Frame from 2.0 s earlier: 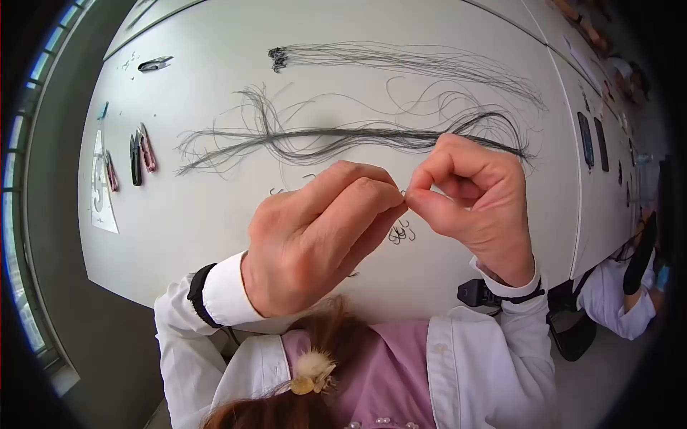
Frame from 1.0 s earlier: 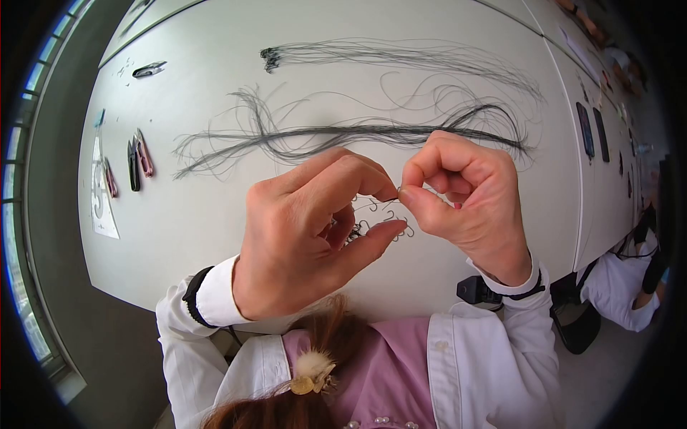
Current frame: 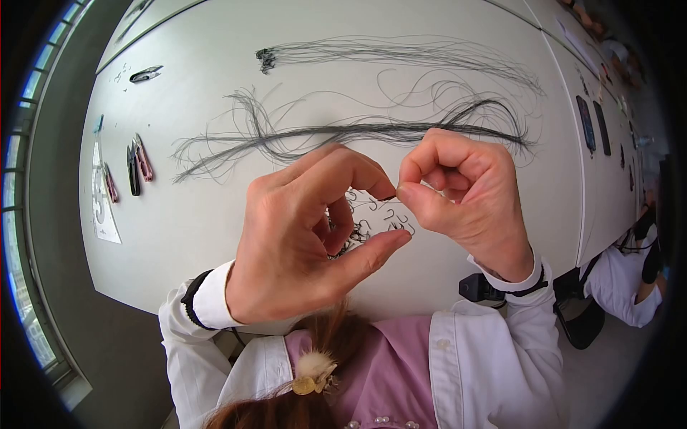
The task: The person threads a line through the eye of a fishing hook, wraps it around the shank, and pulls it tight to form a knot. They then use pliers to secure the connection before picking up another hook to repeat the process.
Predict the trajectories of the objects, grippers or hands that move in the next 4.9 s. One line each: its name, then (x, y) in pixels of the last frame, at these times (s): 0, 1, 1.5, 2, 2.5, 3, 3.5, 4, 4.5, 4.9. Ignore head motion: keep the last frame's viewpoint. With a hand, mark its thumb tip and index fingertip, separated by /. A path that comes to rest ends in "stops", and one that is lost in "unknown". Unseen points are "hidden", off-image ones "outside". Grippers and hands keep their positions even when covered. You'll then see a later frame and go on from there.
small black fishing hook: (390, 197) (383, 200) (360, 176) (370, 184) (396, 221) (389, 212) (383, 203) (388, 200) (381, 194) (365, 180)
thin dark fishing line strand: (369, 202) (398, 197) (372, 186) (380, 200) (395, 202) (409, 220) (393, 200) (391, 198) (385, 192) (379, 177)
left hand: (378, 227)/(373, 209) (356, 204)/(358, 205) (331, 187)/(326, 186) (341, 196)/(343, 199) (367, 225)/(373, 226) (360, 220)/(364, 218) (356, 212)/(361, 212) (363, 210)/(359, 203) (356, 206)/(349, 203) (348, 191)/(336, 192)
right hand: (404, 194)/(409, 190) (424, 189)/(422, 186) (376, 210)/(383, 207) (418, 232)/(399, 217) (411, 175)/(413, 168) (383, 190)/(383, 178) (408, 218)/(405, 189) (404, 201)/(410, 191) (391, 201)/(397, 192) (379, 213)/(379, 186)

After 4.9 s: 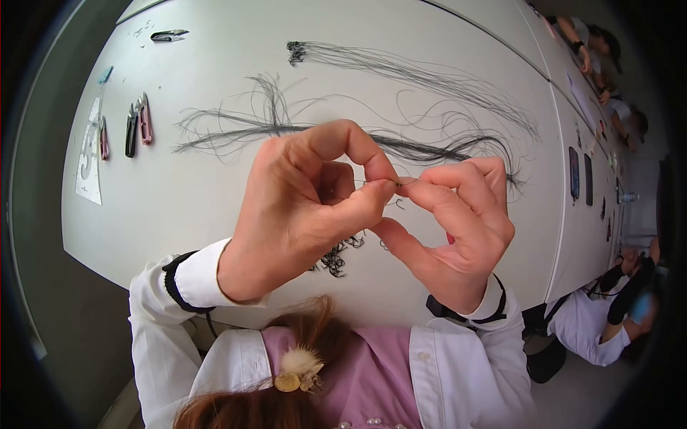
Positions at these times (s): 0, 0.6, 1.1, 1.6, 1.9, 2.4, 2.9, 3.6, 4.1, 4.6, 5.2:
small black fishing hook: (396, 183) (396, 187) (412, 210) (404, 201) (410, 214) (420, 218) (406, 205) (410, 201) (412, 199) (390, 168) (403, 183)
thin dark fishing line strand: (406, 183) (407, 188) (418, 203) (410, 210) (412, 211) (417, 205) (408, 198) (415, 201) (416, 200) (399, 170) (404, 193)
left hand: (378, 190)/(367, 189) (371, 198)/(366, 191) (387, 217)/(382, 217) (379, 214)/(375, 212) (383, 223)/(377, 223) (390, 227)/(380, 227) (382, 216)/(380, 208) (381, 209)/(384, 203) (382, 212)/(382, 207) (379, 178)/(371, 178) (371, 192)/(371, 185)
right hand: (392, 218)/(405, 191) (425, 232)/(420, 223) (433, 207)/(442, 192) (425, 233)/(432, 215) (423, 229)/(433, 208) (428, 200)/(439, 189) (402, 217)/(409, 204) (426, 207)/(431, 194) (426, 203)/(434, 195) (373, 207)/(390, 181) (425, 216)/(420, 215)

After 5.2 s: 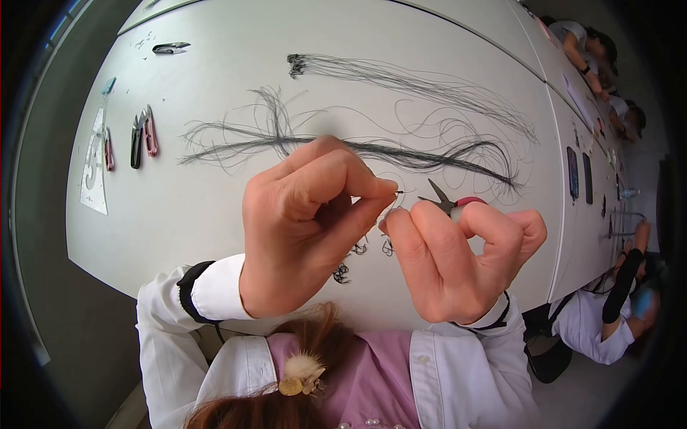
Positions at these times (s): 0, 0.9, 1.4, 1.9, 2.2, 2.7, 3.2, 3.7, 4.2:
small black fishing hook: (399, 192) (412, 218) (402, 196) (410, 204) (403, 204) (406, 211) (399, 210) (386, 190) (395, 199)
thin dark fishing line strand: (400, 202) (408, 206) (413, 209) (414, 203) (407, 204) (408, 211) (403, 210) (398, 190) (406, 201)
left hand: (369, 201)/(369, 195) (385, 223)/(382, 224) (377, 204)/(375, 199) (384, 217)/(379, 214) (381, 215)/(375, 212) (380, 226)/(379, 221) (383, 222)/(375, 217) (375, 198)/(367, 199) (368, 212)/(368, 207)
right hand: (421, 222)/(416, 222) (416, 210)/(425, 206) (415, 209)/(426, 188) (425, 208)/(431, 200) (417, 210)/(424, 201) (415, 213)/(423, 205) (414, 210)/(418, 202) (374, 221)/(388, 197) (413, 236)/(407, 241)

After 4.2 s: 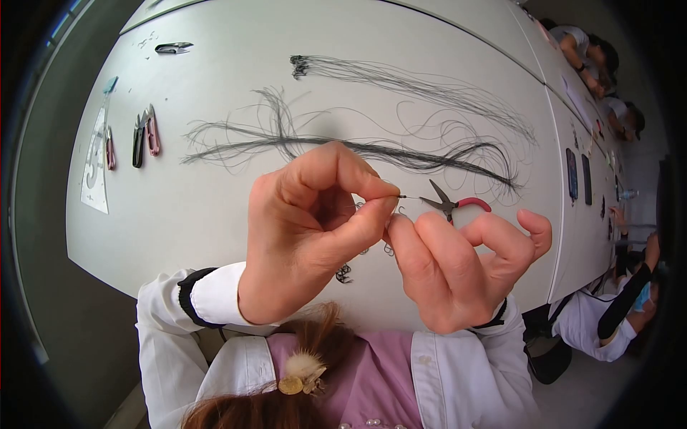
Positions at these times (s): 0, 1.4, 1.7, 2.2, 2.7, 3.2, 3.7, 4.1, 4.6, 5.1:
small black fishing hook: (401, 196) (416, 218) (409, 205) (413, 207) (403, 200) (406, 209) (403, 209) (399, 210) (401, 213) (387, 187)
thin dark fishing line strand: (412, 198) hidden (417, 218) (416, 207) (407, 202) (409, 209) (406, 209) (402, 210) (404, 213) (403, 191)
left hand: (375, 210)/(375, 204) (385, 226)/(387, 224) (376, 213)/(379, 209) (390, 215)/(382, 213) (377, 209)/(373, 205) (378, 220)/(374, 214) (379, 220)/(374, 214) (378, 221)/(372, 215) (379, 225)/(373, 218) (370, 198)/(365, 193)
right hand: (419, 233)/(413, 238) (418, 220)/(424, 211) (431, 216)/(438, 192) (428, 212)/(434, 202) (418, 210)/(420, 197) (419, 214)/(422, 202) (412, 214)/(418, 200) (408, 214)/(412, 202) (411, 218)/(411, 206) (369, 231)/(384, 197)

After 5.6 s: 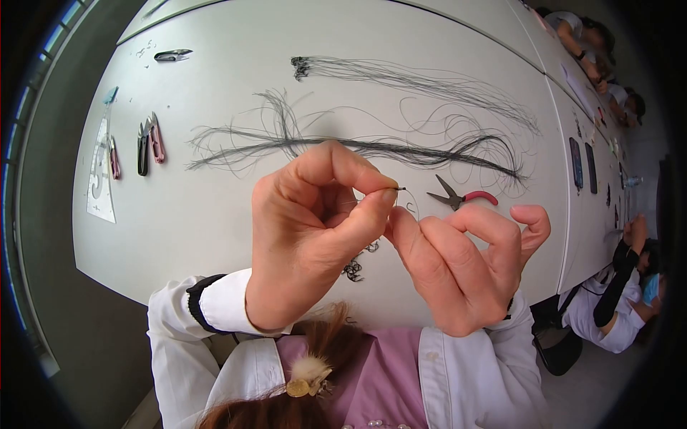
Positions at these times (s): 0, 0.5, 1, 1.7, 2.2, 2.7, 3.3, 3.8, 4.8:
small black fishing hook: (400, 189) (420, 211) (434, 229) (414, 198) (419, 207) (429, 224) (423, 207) (416, 197) (427, 220)
thin dark fishing line strand: (413, 199) (421, 220) (433, 220) (410, 208) (426, 213) stops
left hand: (378, 199)/(374, 195) (383, 218)/(385, 220) (398, 237)/(395, 237) (384, 217)/(384, 211) (379, 212)/(382, 217) (394, 230)/(392, 232) (391, 223)/(390, 218) (377, 208)/(379, 205) (394, 229)/(388, 231)
right hand: (402, 218)/(403, 221) (436, 236)/(440, 234) (439, 209)/(457, 193) (416, 218)/(428, 209) (424, 228)/(426, 230) (431, 214)/(447, 196) (422, 203)/(437, 197) (408, 220)/(424, 215) (417, 211)/(442, 192)

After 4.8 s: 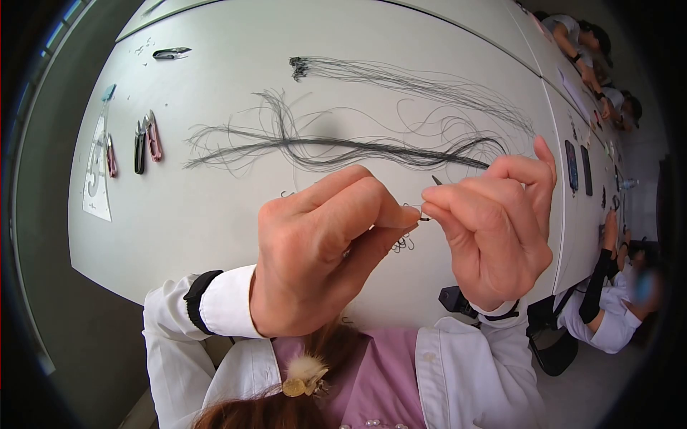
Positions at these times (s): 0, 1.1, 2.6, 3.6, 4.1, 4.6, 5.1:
small black fishing hook: (424, 219) (415, 201) (416, 209) (419, 216) (416, 207) (412, 198) (411, 202)
left hand: (392, 228)/(386, 229) (388, 213)/(387, 207) (388, 215)/(381, 212) (392, 223)/(385, 220) (387, 217)/(399, 218) (382, 201)/(382, 195) (399, 222)/(390, 198)
right hand: (415, 210)/(440, 190) (411, 202)/(417, 199) (419, 210)/(441, 205) (419, 202)/(434, 200) (418, 208)/(422, 210) (429, 199)/(439, 184) (428, 204)/(441, 197)

